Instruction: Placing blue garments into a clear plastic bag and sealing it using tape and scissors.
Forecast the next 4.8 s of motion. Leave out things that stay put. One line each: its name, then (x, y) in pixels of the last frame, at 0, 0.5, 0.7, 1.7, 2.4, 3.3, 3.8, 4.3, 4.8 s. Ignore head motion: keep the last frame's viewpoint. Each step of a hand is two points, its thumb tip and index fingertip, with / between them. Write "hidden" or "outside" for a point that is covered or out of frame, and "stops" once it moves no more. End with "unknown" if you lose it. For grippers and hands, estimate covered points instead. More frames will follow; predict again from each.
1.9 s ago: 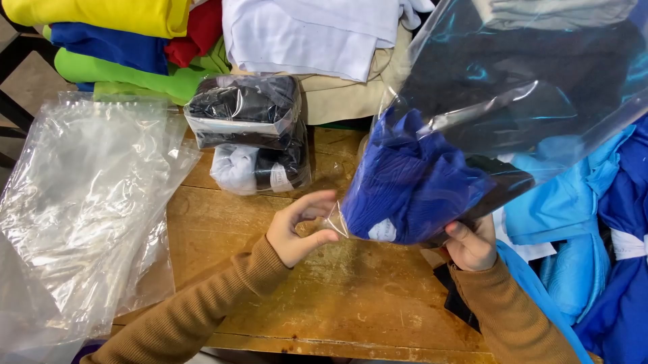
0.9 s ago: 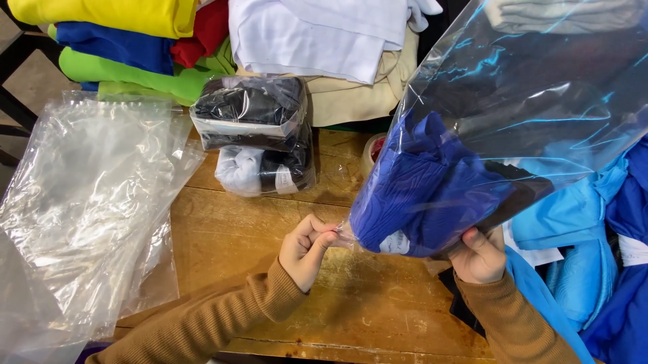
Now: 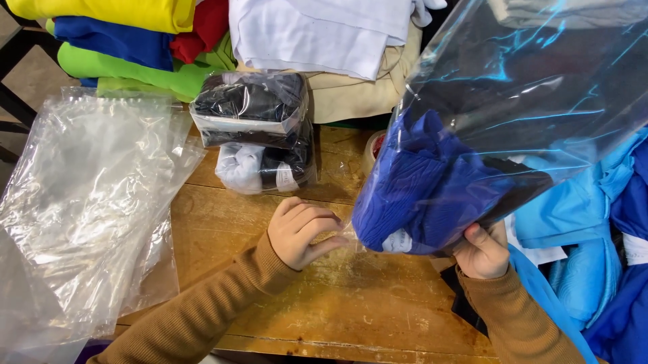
clear plastic bag with blue and black garments: (466, 150) (448, 166) (437, 167) (397, 169) (326, 155) (358, 162) (358, 168) (334, 163) (355, 189)
left hand: (346, 237)/(337, 226) (336, 261)/(343, 257) (345, 268)/(346, 264) (352, 260)/(341, 202) (305, 208)/(322, 197) (302, 212)/(310, 194) (314, 224)/(317, 200) (304, 213)/(307, 197) (309, 224)/(310, 194)
right hand: (474, 223)/(467, 202) (461, 233)/(449, 206) (461, 232)/(443, 203) (411, 253)/(400, 233) (423, 282)/(404, 241) (396, 253)/(391, 263) (392, 250)/(397, 252) (388, 255)/(388, 249) (364, 282)/(374, 216)

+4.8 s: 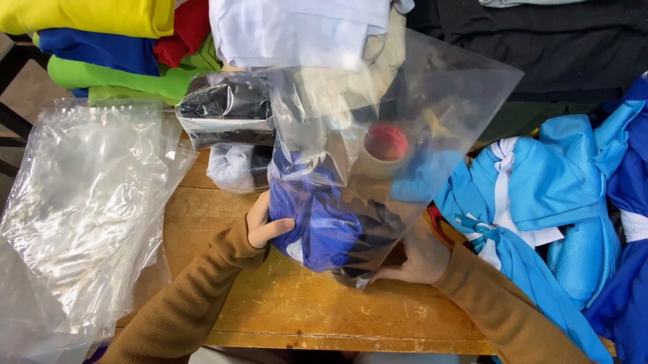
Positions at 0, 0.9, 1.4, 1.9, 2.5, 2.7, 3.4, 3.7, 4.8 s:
clear plastic bag with blue and black garments: (344, 182) (353, 142) (314, 143) (316, 140) (332, 138) (331, 135) (343, 134) (347, 135) (349, 136)
left hand: (301, 220)/(301, 189) (327, 262)/(316, 189) (336, 240)/(294, 175) (334, 240)/(298, 169) (341, 241)/(306, 163) (338, 238)/(304, 162) (331, 241)/(311, 171) stops
right hand: (358, 274)/(364, 208) (340, 238)/(366, 205) (404, 154)/(410, 138) (412, 129)/(411, 132) (346, 253)/(341, 252) (338, 256)/(332, 251) (338, 257)/(330, 250) (338, 253)/(331, 248) (337, 240)/(334, 241)

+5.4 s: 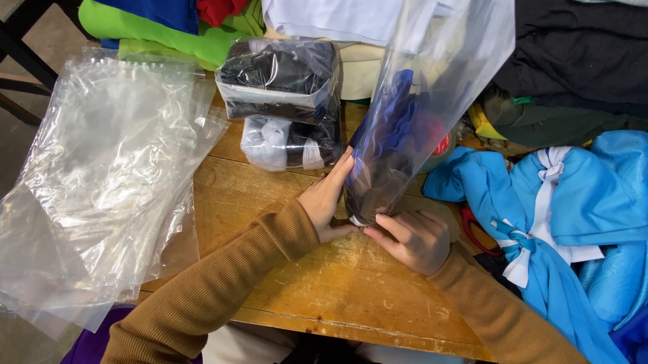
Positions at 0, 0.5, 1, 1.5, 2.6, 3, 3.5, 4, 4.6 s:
clear plastic bag with blue and black garments: (401, 123) (400, 123) (392, 124) (403, 124) (428, 142) (417, 132) (411, 173) (423, 143) (394, 136)
left hand: (358, 231)/(354, 155) (358, 231)/(354, 155) (367, 230)/(348, 154) (371, 224)/(355, 153) (345, 235)/(346, 152) (348, 228)/(330, 162) (338, 216)/(344, 163) (383, 234)/(366, 163) (377, 223)/(354, 161)
right hand: (368, 228)/(377, 211) (371, 228)/(371, 222) (371, 227)/(373, 226) (373, 221)/(405, 195) (392, 210)/(428, 153) (424, 194)/(439, 163) (391, 227)/(400, 198) (390, 237)/(407, 192) (365, 244)/(370, 234)

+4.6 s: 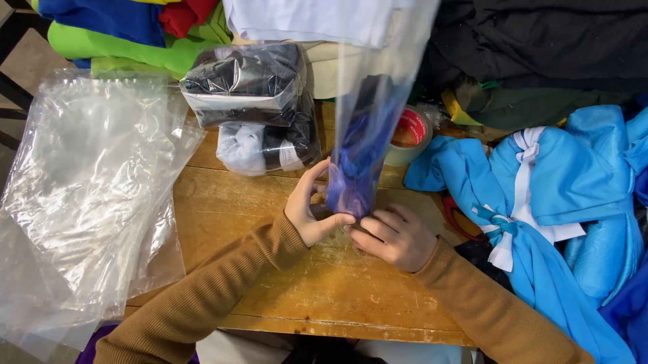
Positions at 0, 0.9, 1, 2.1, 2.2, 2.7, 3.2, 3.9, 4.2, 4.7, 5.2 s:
clear plastic bag with blue and black garments: (367, 131) (391, 132) (391, 133) (392, 133) (392, 133) (394, 133) (394, 134) (394, 134) (394, 134) (342, 124) (372, 146)
left hand: (356, 219)/(331, 159) (360, 223)/(334, 185) (359, 223)/(335, 184) (360, 224)/(337, 183) (359, 224)/(336, 183) (360, 224)/(337, 183) (360, 224)/(337, 183) (360, 224)/(337, 183) (359, 224)/(337, 183) (317, 192)/(310, 165) (312, 182)/(330, 165)
right hand: (348, 241)/(351, 230) (346, 228)/(352, 228) (346, 229)/(352, 227) (348, 227)/(355, 229) (349, 228)/(354, 229) (348, 229)/(354, 228) (347, 228)/(353, 228) (347, 228)/(353, 228) (348, 231)/(354, 230) (370, 208)/(380, 172) (421, 193)/(413, 165)

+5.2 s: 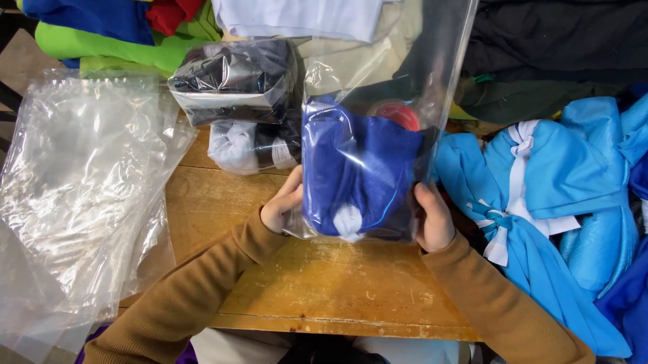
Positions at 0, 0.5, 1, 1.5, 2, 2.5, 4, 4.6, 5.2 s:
clear plastic bag with blue and black garments: (367, 142) (370, 161) (373, 175) (371, 169) (318, 148) (370, 154) (257, 192) (271, 142) (227, 142)
left hand: (306, 179)/(324, 162) (326, 204)/(303, 153) (327, 186)/(317, 154) (342, 213)/(336, 187) (316, 202)/(311, 159) (352, 238)/(348, 217) (272, 157)/(269, 124) (167, 128)/(199, 111) (279, 214)/(279, 229)
right hand: (416, 188)/(408, 160) (405, 222)/(418, 157) (439, 203)/(433, 167) (469, 198)/(449, 150) (344, 227)/(347, 201) (356, 242)/(372, 198) (317, 224)/(338, 167) (300, 201)/(358, 156) (382, 156)/(385, 125)

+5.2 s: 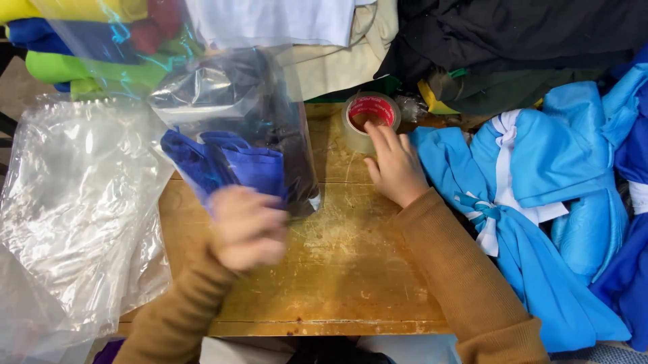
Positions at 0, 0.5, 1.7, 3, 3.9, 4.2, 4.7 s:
roll of clear tape with red core: (371, 120) (382, 179) (368, 177) (364, 181) (369, 181) (373, 183) (390, 179)
red-handled scissors: (434, 197) (434, 197) (434, 197) (465, 176) (452, 165) (411, 153) (417, 145)
light blue garment bundle with teal knot: (490, 212) (490, 212) (586, 123) (576, 157) stops
left hand: (267, 219)/(268, 234) (370, 218)/(347, 177) (350, 202)/(342, 200) (348, 206)/(340, 204) (353, 206)/(344, 207) stops
right hand: (370, 154)/(370, 124) (389, 205)/(391, 193) (594, 117)/(629, 109) (468, 192)/(472, 170) (437, 159)/(472, 137) (401, 177)/(431, 151) (426, 162)/(444, 136)

